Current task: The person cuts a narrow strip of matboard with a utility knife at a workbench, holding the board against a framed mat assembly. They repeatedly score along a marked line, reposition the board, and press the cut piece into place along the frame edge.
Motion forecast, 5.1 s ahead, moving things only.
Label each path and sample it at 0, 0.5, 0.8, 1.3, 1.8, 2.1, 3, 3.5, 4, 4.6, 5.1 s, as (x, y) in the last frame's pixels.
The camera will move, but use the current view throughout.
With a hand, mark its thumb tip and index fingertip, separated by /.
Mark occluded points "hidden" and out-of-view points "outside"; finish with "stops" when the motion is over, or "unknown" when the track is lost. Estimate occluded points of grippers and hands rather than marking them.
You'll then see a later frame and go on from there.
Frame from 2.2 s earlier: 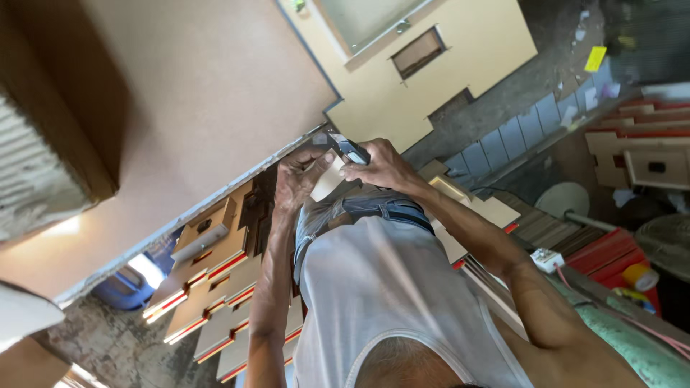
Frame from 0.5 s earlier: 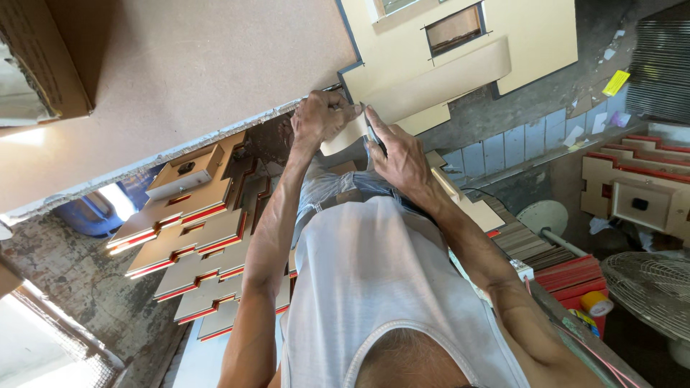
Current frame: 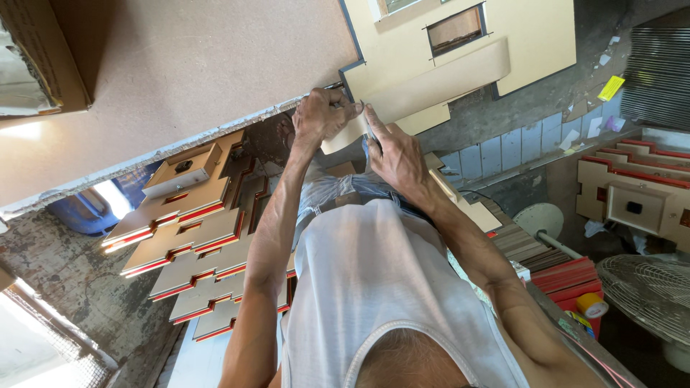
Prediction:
black and silver utility knife: (371, 131) (438, 92) (436, 82) (366, 75) (232, 61) (369, 120) (522, 46) (492, 76) (367, 126) (445, 96) (459, 76)
roll of brown paper tape: (337, 136) (335, 139) (324, 147) (284, 164) (298, 161) (330, 148) (317, 136) (324, 135) (332, 135) (331, 136) (307, 160)
strip of brown paper tape: hidden hidden hidden hidden hidden hidden (424, 88) (416, 87) (436, 81) (425, 91) (425, 97)
left hand: (360, 110)/(350, 115) (357, 114)/(346, 120) (336, 126)/(328, 132) (281, 143)/(284, 147) (296, 147)/(299, 141) (337, 131)/(340, 125) (345, 112)/(327, 129) (344, 109)/(333, 120) (351, 110)/(343, 116) (347, 111)/(338, 122) (313, 139)/(312, 144)
right hand: (365, 145)/(368, 104) (449, 114)/(443, 71) (458, 86)/(444, 64) unknown

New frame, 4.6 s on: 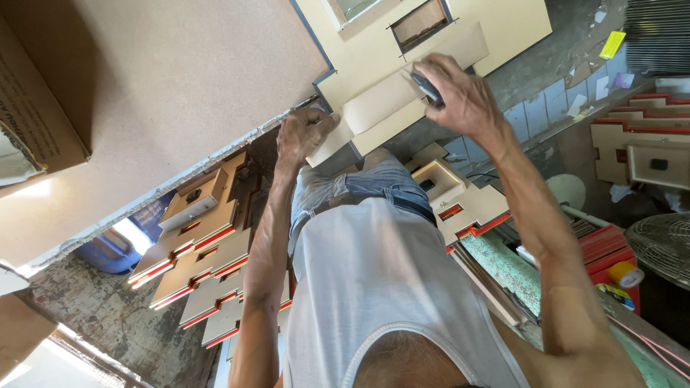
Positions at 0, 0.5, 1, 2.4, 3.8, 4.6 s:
black and silver utility knife: (428, 88) (436, 67) hidden (479, 22) hidden (363, 136)
roll of brown paper tape: (325, 145) (306, 173) (293, 175) (318, 151) (323, 147) (333, 143)
strip of brown paper tape: hidden hidden hidden (402, 83) (414, 77) (418, 75)
left hand: (336, 120)/(329, 132) (307, 152)/(308, 156) (288, 157)/(294, 162) (332, 119)/(325, 134) (339, 116)/(332, 127) (346, 115)/(340, 120)
right hand: (430, 109)/(418, 68) (430, 73)/(435, 58) (112, 97)/(111, 73) (460, 41)/(469, 41) unknown

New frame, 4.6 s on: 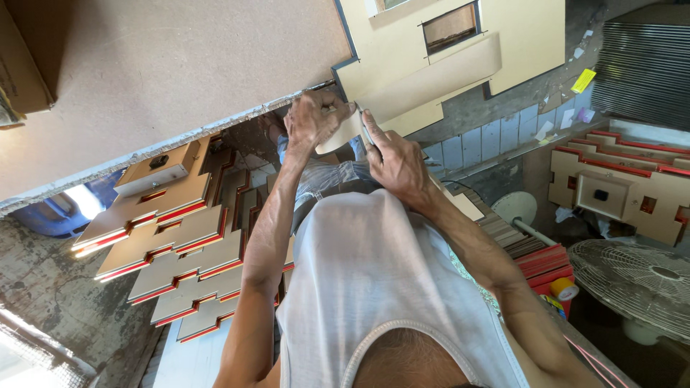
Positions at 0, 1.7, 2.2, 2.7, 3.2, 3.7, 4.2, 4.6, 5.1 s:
black and silver utility knife: (368, 134) outside (342, 106) (419, 66) (484, 38) (491, 39) (499, 34) (393, 110) (362, 127)
roll of brown paper tape: (333, 135) (268, 164) (312, 148) (312, 127) (307, 127) (313, 134) (318, 132) (323, 129) (326, 128)
strip of brown paper tape: hidden hidden hidden (363, 98) (402, 78) (408, 81) (412, 80) (426, 75) (424, 76)
left hand: (351, 109)/(344, 112) (261, 142)/(266, 146) (313, 125)/(313, 123) (326, 106)/(324, 107) (325, 102)/(313, 111) (332, 102)/(322, 116) (334, 104)/(326, 110) (340, 104)/(334, 105) (340, 104)/(336, 106)
right hand: (370, 149)/(369, 109) outside (330, 127)/(331, 110) (394, 87)/(396, 86) (464, 53)/(468, 52) (471, 55)/(478, 54) (479, 49)/(481, 55) (392, 122)/(399, 83) (357, 139)/(359, 99)

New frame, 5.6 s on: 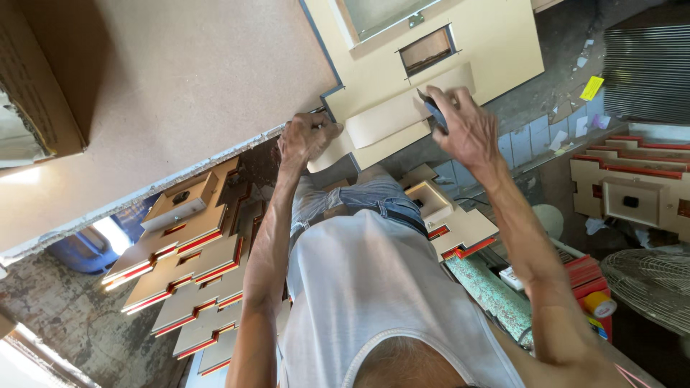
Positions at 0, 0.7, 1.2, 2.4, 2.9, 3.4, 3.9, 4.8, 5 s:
black and silver utility knife: (434, 111) (369, 19) outside outside (651, 105) (467, 121) (400, 143) (408, 130) (410, 127)
roll of brown paper tape: (326, 153) (281, 189) (269, 204) (317, 147) (307, 151) (345, 175) (363, 176) (366, 159) (367, 158)
strip of brown paper tape: (408, 108) (338, 83) hidden hidden hidden hidden hidden hidden hidden
left hand: (339, 131)/(333, 133) (282, 168)/(284, 171) (264, 186)/(267, 183) (328, 121)/(326, 120) (315, 130)/(309, 124) (350, 153)/(343, 153) (368, 155)/(366, 154) (376, 135)/(373, 135) (377, 137)/(369, 134)
right hand: (441, 130)/(433, 94) (341, 42)/(338, 32) outside outside outside (454, 135)/(448, 129) (387, 159)/(388, 151) (389, 147)/(392, 142) (393, 140)/(393, 136)

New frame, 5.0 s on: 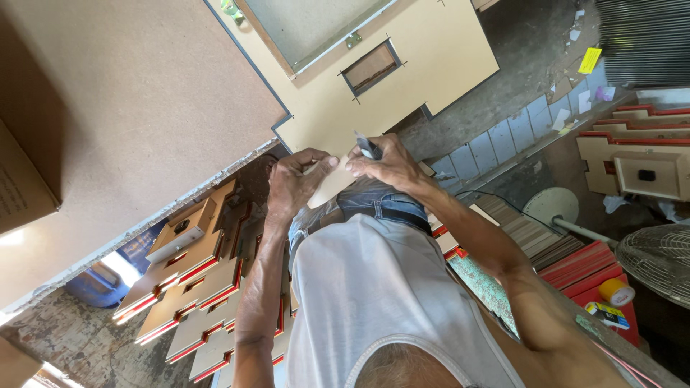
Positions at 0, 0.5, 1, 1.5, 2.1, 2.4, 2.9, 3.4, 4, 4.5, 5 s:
black and silver utility knife: (368, 148) (437, 66) (369, 151) (322, 170) (382, 117) (386, 117) (161, 64) outside (385, 116) (440, 66) (363, 139)
roll of brown paper tape: (329, 184) (289, 187) (298, 184) (304, 182) (298, 185) (280, 198) (228, 220) (229, 214) (292, 198) (285, 191) (295, 181)
strip of brown paper tape: hidden (365, 121) (380, 109) (375, 111) (362, 125) (346, 147) (61, 76) hidden hidden hidden hidden
strip of brown paper tape: hidden hidden hidden hidden hidden hidden hidden hidden (335, 148) (365, 121) (378, 110)
left hand: (333, 163)/(328, 159) (299, 157)/(294, 163) (303, 155)/(296, 156) (306, 153)/(301, 153) (306, 159)/(302, 164) (285, 173)/(283, 175) (218, 201)/(223, 201) (215, 202)/(223, 200) (306, 178)/(305, 168) (295, 161)/(290, 166) (301, 156)/(298, 159)
right hand: (352, 163)/(353, 158) (427, 80)/(436, 80) (364, 156)/(359, 122) (322, 179)/(312, 147) (403, 129)/(380, 99) (406, 115)/(396, 107) (77, 40)/(84, 22) outside (368, 134)/(370, 133) (424, 82)/(431, 85) (362, 149)/(361, 112)

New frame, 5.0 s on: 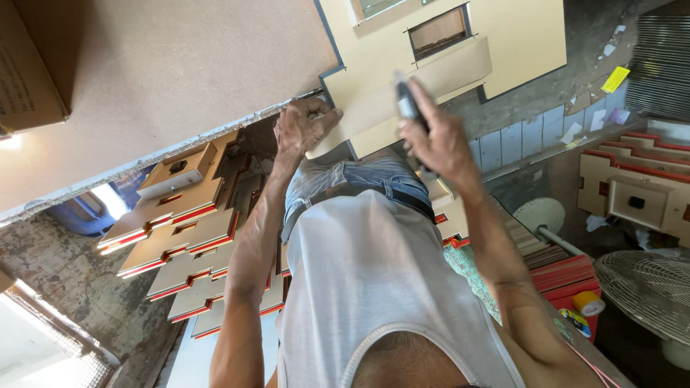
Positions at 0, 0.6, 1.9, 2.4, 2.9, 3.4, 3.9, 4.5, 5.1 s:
black and silver utility knife: (409, 110) (378, 175) hidden (295, 104) (482, 63) (517, 47) (391, 129) (357, 143) (440, 93)
roll of brown paper tape: (322, 141) (327, 138) (225, 179) (272, 147) (299, 150) (306, 146) (318, 142) (327, 138) (317, 152)
strip of brown paper tape: hidden hidden hidden hidden (392, 99) (415, 88) (428, 80) (423, 85) (393, 111)
left hand: (335, 116)/(330, 118) (341, 112)/(334, 116) (209, 159)/(219, 161) (268, 126)/(276, 125) (321, 124)/(315, 129) (329, 118)/(308, 135) (336, 113)/(328, 116) (341, 113)/(333, 114) (325, 127)/(320, 132)
right hand: (405, 121)/(413, 80) (380, 177)/(374, 139) unknown

